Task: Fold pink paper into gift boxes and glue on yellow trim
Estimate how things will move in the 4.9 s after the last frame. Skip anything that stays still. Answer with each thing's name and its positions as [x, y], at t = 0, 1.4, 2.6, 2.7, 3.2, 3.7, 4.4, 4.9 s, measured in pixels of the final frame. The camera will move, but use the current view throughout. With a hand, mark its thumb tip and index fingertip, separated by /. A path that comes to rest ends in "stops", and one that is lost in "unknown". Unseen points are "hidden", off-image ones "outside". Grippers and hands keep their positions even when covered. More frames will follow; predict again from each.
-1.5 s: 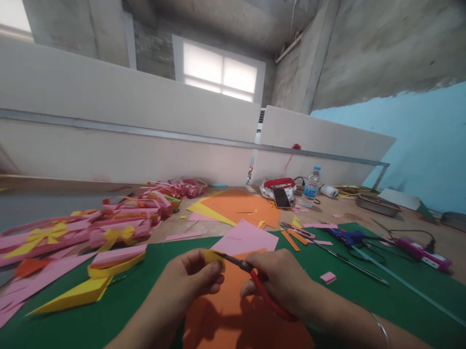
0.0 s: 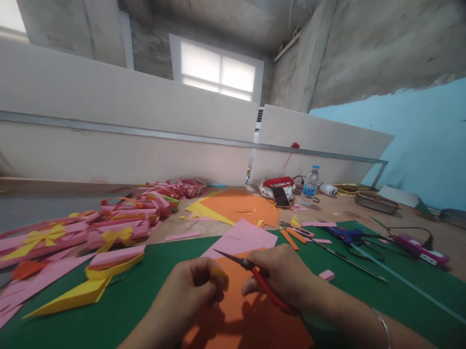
red-handled scissors: [254, 271] [250, 277] [252, 269] [262, 242] [280, 229] [286, 237] stops
small yellow paper piece: [219, 276] [219, 269] [223, 275] [221, 271] [221, 268] [220, 266] [221, 270] [219, 265]
left hand: [227, 282]/[223, 287] [229, 282]/[229, 277] [233, 281]/[229, 283] [234, 276]/[227, 283] [234, 274]/[227, 276] [232, 267]/[226, 270] [229, 260]/[231, 280] [231, 266]/[224, 274]
right hand: [238, 289]/[250, 274] [238, 307]/[240, 276] [240, 281]/[248, 269] [255, 253]/[259, 247] [289, 230]/[285, 231] [240, 273]/[240, 275] [221, 268]/[232, 283] [230, 258]/[234, 269]

